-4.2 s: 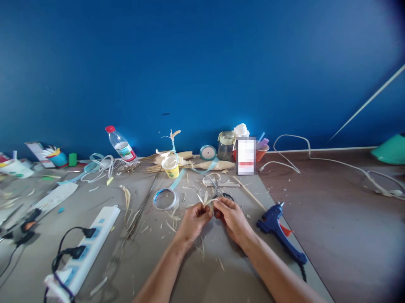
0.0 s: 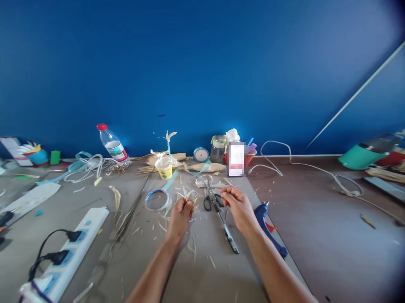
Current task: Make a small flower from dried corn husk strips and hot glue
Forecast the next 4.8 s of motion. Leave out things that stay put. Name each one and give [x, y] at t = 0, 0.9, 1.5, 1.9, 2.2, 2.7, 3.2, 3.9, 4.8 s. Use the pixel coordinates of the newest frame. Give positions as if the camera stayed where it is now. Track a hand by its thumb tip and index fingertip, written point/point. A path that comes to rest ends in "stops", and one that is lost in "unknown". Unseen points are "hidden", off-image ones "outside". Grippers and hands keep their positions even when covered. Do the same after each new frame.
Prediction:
wooden stick: [228, 182] [227, 177] [234, 193] [203, 208] [197, 205] [236, 232] [196, 205] [245, 235] [198, 206]
right hand: [223, 193]/[220, 192] [234, 185]/[234, 188] [226, 178]/[225, 167] [203, 211]/[197, 216] [201, 210]/[193, 211] [196, 201]/[201, 216] [196, 202]/[207, 221] [222, 189]/[220, 210] [198, 203]/[210, 226]

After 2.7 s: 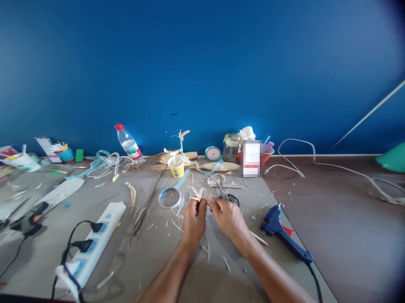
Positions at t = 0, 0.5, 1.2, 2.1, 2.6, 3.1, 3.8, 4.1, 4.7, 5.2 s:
corn husk flower: [199, 195] [200, 202] [199, 199] [203, 202] [207, 211] [191, 194] [194, 191] stops
wooden stick: [253, 235] [210, 205] [266, 241] [213, 205] [214, 212] [259, 221] [250, 205] stops
left hand: [204, 200]/[204, 209] [206, 205]/[209, 209] [200, 201]/[204, 205] [207, 206]/[210, 213] [207, 214]/[212, 209] [200, 197]/[201, 200] [199, 196]/[200, 205] stops
right hand: [209, 201]/[214, 216] [210, 201]/[222, 222] [239, 190]/[236, 211] [212, 202]/[225, 227] [219, 205]/[234, 234] [238, 186]/[238, 186] [224, 201]/[226, 194] [223, 202]/[226, 195] [227, 191]/[226, 187] [230, 195]/[222, 192]

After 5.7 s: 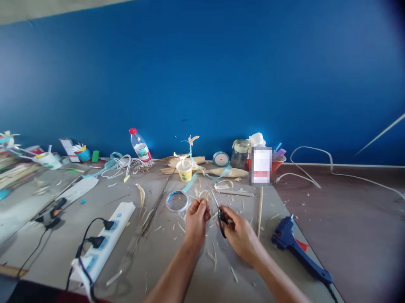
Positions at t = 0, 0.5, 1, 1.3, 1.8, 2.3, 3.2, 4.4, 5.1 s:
right hand: [221, 222]/[216, 208] [217, 226]/[211, 211] [223, 220]/[218, 208] [223, 222]/[216, 210] [217, 226]/[211, 209] [216, 225]/[211, 210] [216, 226]/[212, 211] [217, 223]/[216, 213] [218, 228]/[213, 216]

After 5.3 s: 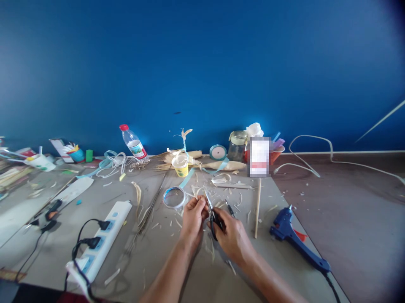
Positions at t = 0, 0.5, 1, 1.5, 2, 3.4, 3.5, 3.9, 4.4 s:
corn husk flower: [199, 194] [199, 194] [200, 194] [201, 194] [201, 194] [203, 195] [205, 195] [211, 198] [213, 198]
black-handled scissors: [213, 214] [213, 214] [215, 213] [214, 213] [214, 213] [228, 201] [231, 197] stops
left hand: [207, 198]/[206, 207] [207, 198]/[205, 207] [209, 199]/[208, 205] [208, 199]/[207, 208] [208, 200]/[206, 208] [210, 200]/[211, 203] [212, 201]/[213, 206] [217, 204]/[219, 210] [215, 201]/[218, 209]
right hand: [215, 223]/[210, 210] [214, 221]/[208, 210] [215, 219]/[210, 207] [216, 220]/[209, 207] [215, 220]/[209, 207] [232, 201]/[231, 190] [227, 200]/[224, 193] [225, 201]/[224, 203] [225, 201]/[224, 204]

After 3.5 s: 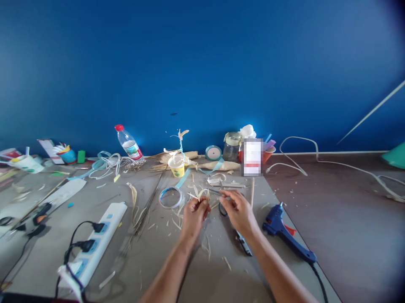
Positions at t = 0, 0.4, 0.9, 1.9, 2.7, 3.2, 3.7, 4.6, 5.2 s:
corn husk flower: [201, 194] [207, 197] [209, 197] [213, 199] [212, 199] [210, 198] [201, 192] [202, 192] [198, 191]
left hand: [208, 200]/[209, 205] [213, 203]/[215, 208] [211, 200]/[214, 208] [214, 205]/[219, 211] [212, 205]/[216, 212] [209, 203]/[214, 208] [204, 197]/[206, 199] [205, 198]/[207, 197] [202, 199]/[199, 199]
right hand: [222, 198]/[219, 192] [220, 199]/[220, 202] [221, 200]/[219, 202] [219, 203]/[217, 206] [218, 203]/[215, 204] [221, 203]/[218, 203] [218, 212]/[214, 218] [243, 218]/[237, 211] [241, 228]/[236, 224]

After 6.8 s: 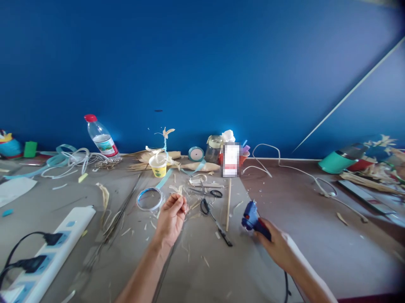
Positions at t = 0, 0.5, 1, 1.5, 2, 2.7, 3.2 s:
blue hot glue gun: [255, 221] [223, 201] [216, 208] [215, 208] stops
right hand: [257, 230]/[256, 220] [223, 211]/[213, 209] [208, 223]/[205, 225] [205, 224]/[205, 224] stops

